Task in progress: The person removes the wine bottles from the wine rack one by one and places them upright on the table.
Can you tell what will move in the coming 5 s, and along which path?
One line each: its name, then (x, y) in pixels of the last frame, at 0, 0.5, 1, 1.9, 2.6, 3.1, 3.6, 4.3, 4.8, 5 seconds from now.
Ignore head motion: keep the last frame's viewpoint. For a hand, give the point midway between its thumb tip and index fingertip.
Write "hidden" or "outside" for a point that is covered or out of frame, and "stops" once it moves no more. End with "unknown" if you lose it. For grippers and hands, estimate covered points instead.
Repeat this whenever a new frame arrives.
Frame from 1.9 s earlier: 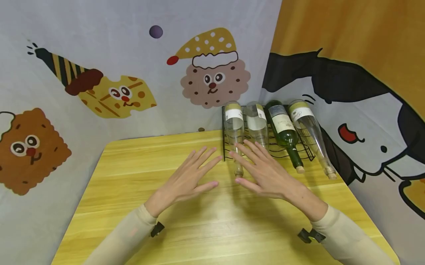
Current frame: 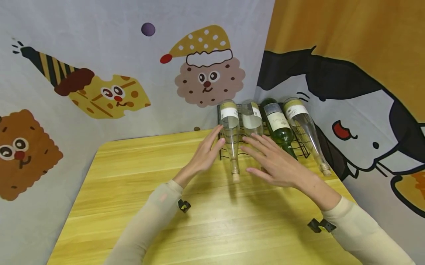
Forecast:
left hand: (224, 131) (218, 125) stops
right hand: (245, 159) (241, 159) (237, 163) (235, 169) (234, 170) (235, 169) (232, 166) stops

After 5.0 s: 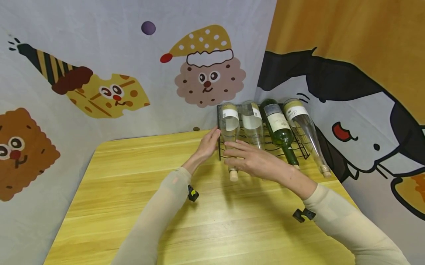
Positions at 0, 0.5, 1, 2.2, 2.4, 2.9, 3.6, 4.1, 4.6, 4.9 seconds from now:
clear glass wine bottle with cork: (230, 130) (231, 130) (232, 127) (231, 120) (231, 119) (233, 119) (237, 119) (242, 124) (246, 130) (244, 138)
right hand: (231, 166) (232, 166) (233, 157) (237, 131) (239, 130) (246, 129) (249, 126) (249, 130) (256, 130) (256, 130)

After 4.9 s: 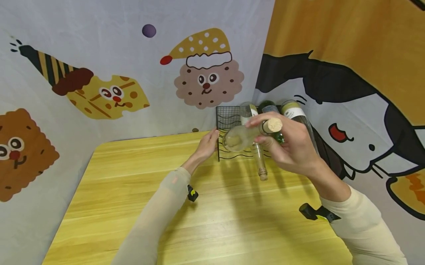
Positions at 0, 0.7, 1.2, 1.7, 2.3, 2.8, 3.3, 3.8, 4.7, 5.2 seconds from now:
clear glass wine bottle with cork: (242, 137) (237, 153) (233, 166) (230, 170) stops
right hand: (254, 129) (244, 134) (235, 140) (232, 144) (231, 145) (230, 146) (229, 143) (230, 142) (245, 140) (266, 132)

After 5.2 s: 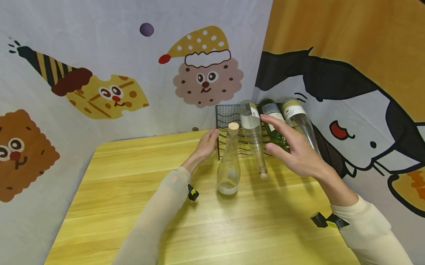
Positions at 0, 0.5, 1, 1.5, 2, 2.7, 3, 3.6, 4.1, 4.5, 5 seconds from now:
left hand: (218, 126) (217, 126) (217, 126) (217, 126) (217, 126) (217, 126) (217, 126) (217, 126) (215, 124) (210, 120) (205, 120)
right hand: (265, 131) (296, 121) (316, 116) (324, 118) (322, 120) (315, 126) stops

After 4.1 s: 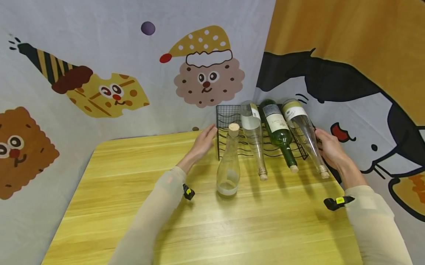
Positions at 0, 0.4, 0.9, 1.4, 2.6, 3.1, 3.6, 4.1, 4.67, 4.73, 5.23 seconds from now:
clear glass wine bottle with cork: (228, 170) (228, 170) (228, 170) (228, 170) (229, 170) (229, 170) (229, 170) (227, 169) (214, 162) (212, 161) (199, 158)
left hand: (216, 124) (211, 120) (206, 121) (210, 125) (241, 141) (240, 142) (241, 144) (238, 143) (222, 132) (220, 131) (201, 125)

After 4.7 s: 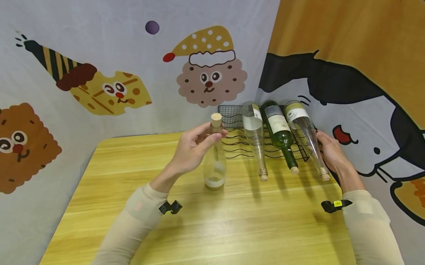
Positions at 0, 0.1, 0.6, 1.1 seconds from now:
clear glass wine bottle with cork: (215, 162) (213, 161) (200, 158) (183, 155)
left hand: (224, 132) (221, 131) (203, 124) (181, 119)

